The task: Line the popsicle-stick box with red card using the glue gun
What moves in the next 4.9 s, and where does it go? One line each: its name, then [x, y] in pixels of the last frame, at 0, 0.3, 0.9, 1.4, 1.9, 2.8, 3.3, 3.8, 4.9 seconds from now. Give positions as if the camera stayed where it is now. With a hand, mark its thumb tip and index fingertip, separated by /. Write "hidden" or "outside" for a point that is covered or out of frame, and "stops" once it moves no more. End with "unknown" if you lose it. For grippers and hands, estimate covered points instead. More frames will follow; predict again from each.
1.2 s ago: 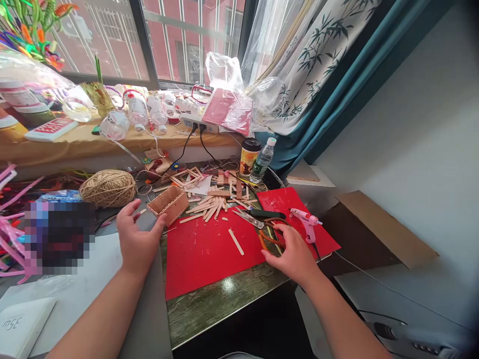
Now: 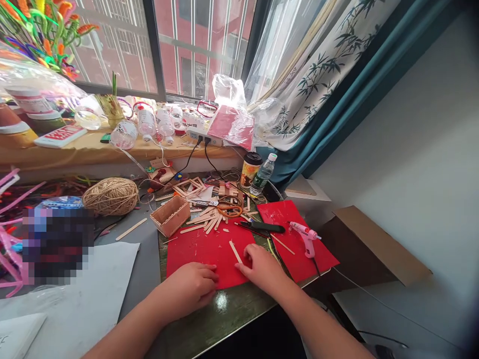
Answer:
red card sheet: [206, 251] [209, 254] [192, 225] [197, 267] [175, 294] [167, 295] stops
wooden popsicle stick: [236, 252] [240, 245] [298, 247] [273, 255] [245, 266] [207, 278] [215, 264] [239, 237] [239, 237]
left hand: [215, 288]/[219, 294] [213, 289]/[221, 289] [190, 208]/[189, 201] [173, 320]/[213, 294] [221, 357]/[235, 318] [211, 346]/[227, 313] [214, 345]/[226, 313] [209, 342]/[227, 313] [212, 341]/[226, 313]
right hand: [241, 262]/[247, 259] [241, 253]/[242, 248] [302, 259]/[294, 263] [283, 263]/[279, 267] [257, 271]/[254, 277] [219, 275]/[220, 287] [223, 269]/[223, 280] [217, 267]/[213, 258] [219, 238]/[220, 229]

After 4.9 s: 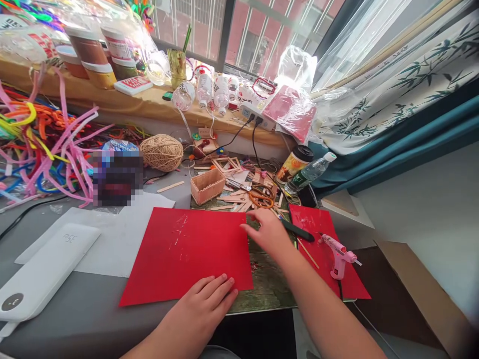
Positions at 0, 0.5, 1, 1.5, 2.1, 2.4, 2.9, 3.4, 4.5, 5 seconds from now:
left hand: [220, 309]/[239, 292] [220, 308]/[241, 294] [220, 309]/[239, 295] [219, 310]/[240, 294] [213, 306]/[233, 291] [213, 308]/[237, 291] [211, 313]/[233, 294] [214, 312]/[232, 299] stops
right hand: [246, 221]/[249, 213] [246, 221]/[243, 224] [265, 202]/[257, 201] [251, 213]/[248, 214] [231, 267]/[227, 269] [228, 267]/[227, 274] [226, 272]/[218, 273] [227, 273]/[216, 279] [231, 273]/[228, 279] [282, 253]/[277, 250]

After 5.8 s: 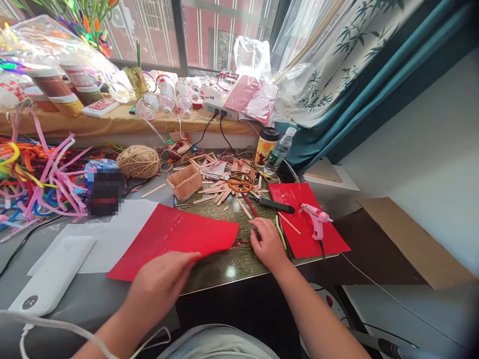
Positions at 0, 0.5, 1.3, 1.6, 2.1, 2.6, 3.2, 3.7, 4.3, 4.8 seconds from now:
red card sheet: [176, 239] [107, 227] [183, 255] [184, 257] [188, 257] [186, 258] [176, 224] [174, 246] stops
left hand: [185, 267]/[196, 258] [114, 153]/[113, 144] [222, 245]/[227, 221] [206, 234]/[210, 213] [191, 226]/[194, 214] [189, 225]/[192, 217] [165, 253]/[189, 240] [198, 266]/[204, 259] [209, 258]/[213, 235] [186, 190]/[161, 170]
right hand: [254, 231]/[247, 224] [254, 233]/[245, 229] [234, 257]/[226, 247] [235, 255]/[226, 247] [236, 217]/[222, 207] [238, 208]/[236, 211] [257, 222]/[250, 219] [226, 250]/[216, 241] [216, 262]/[209, 251] [218, 264]/[211, 247]

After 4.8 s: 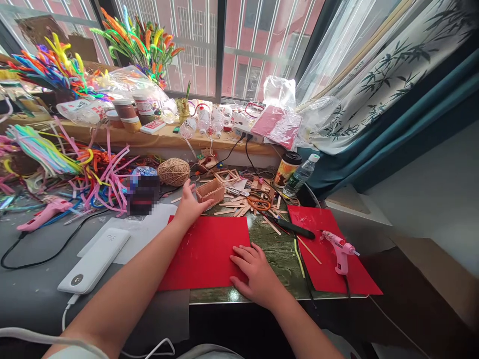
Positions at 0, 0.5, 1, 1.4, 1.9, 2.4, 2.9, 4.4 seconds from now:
popsicle-stick box: [210, 192] [216, 205] [209, 196] [208, 196] [206, 193] [211, 195] stops
red card sheet: [205, 251] [207, 248] [219, 255] [223, 259] stops
black utility knife: [296, 228] [296, 228] [296, 228] [296, 228] [296, 228] [296, 228] [284, 222] [299, 227]
left hand: [212, 201]/[193, 180] [214, 212]/[212, 196] [207, 204]/[201, 189] [208, 204]/[201, 189] [206, 201]/[198, 185] [208, 203]/[198, 184] [224, 245]/[233, 241] [216, 216]/[224, 216]
right hand: [234, 278]/[229, 259] [234, 275]/[229, 253] [253, 276]/[249, 259] [251, 277]/[248, 253] [250, 272]/[246, 247] [250, 273]/[247, 250] [291, 228]/[286, 218] [251, 241]/[244, 238]

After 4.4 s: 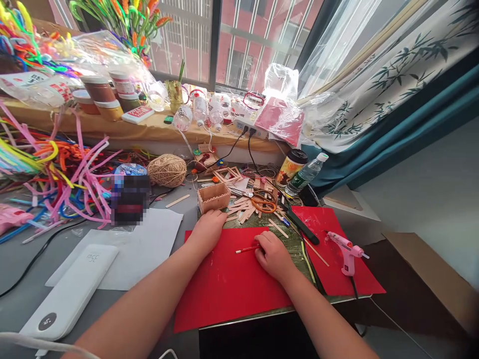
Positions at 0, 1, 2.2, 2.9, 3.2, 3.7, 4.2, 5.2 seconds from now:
popsicle-stick box: [213, 197] [213, 198] [225, 204] [150, 216] [209, 226] stops
wooden popsicle stick: hidden hidden [214, 203] [119, 234] [190, 235] [167, 239] hidden hidden
red pencil: [248, 248] [264, 263] [261, 273] [269, 265] [272, 268] [273, 266] [275, 265] [264, 253]
white paper sheet: [138, 249] [138, 249] [138, 249] [138, 249] [138, 249] [150, 239] [102, 245] [166, 243]
left hand: [219, 221]/[228, 220] [212, 207]/[194, 200] [224, 215]/[203, 206] [152, 231]/[114, 240] [208, 243]/[189, 236] [169, 258]/[162, 251] [90, 238]/[90, 241] [172, 244]/[155, 226]
right hand: [260, 248]/[252, 245] [277, 255]/[261, 244] [275, 261]/[266, 254] [282, 261]/[271, 251] [281, 263]/[272, 252] unknown

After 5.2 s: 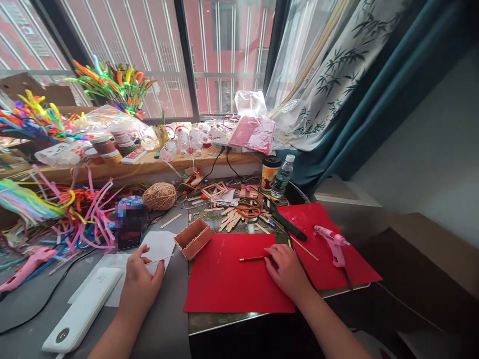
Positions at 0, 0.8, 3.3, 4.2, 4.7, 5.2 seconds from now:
pink glue gun: [333, 242] [336, 240] [288, 238] stops
clear plastic ruler: hidden hidden hidden [375, 245] [225, 265] [209, 273]
white paper sheet: [150, 254] [172, 253] stops
left hand: [163, 259]/[148, 245] [170, 266]/[170, 260] unknown
right hand: [270, 256]/[263, 251] [333, 253]/[336, 249] [339, 229]/[338, 226] [375, 245]/[376, 244] [249, 318]/[249, 306] [292, 251]/[292, 244]

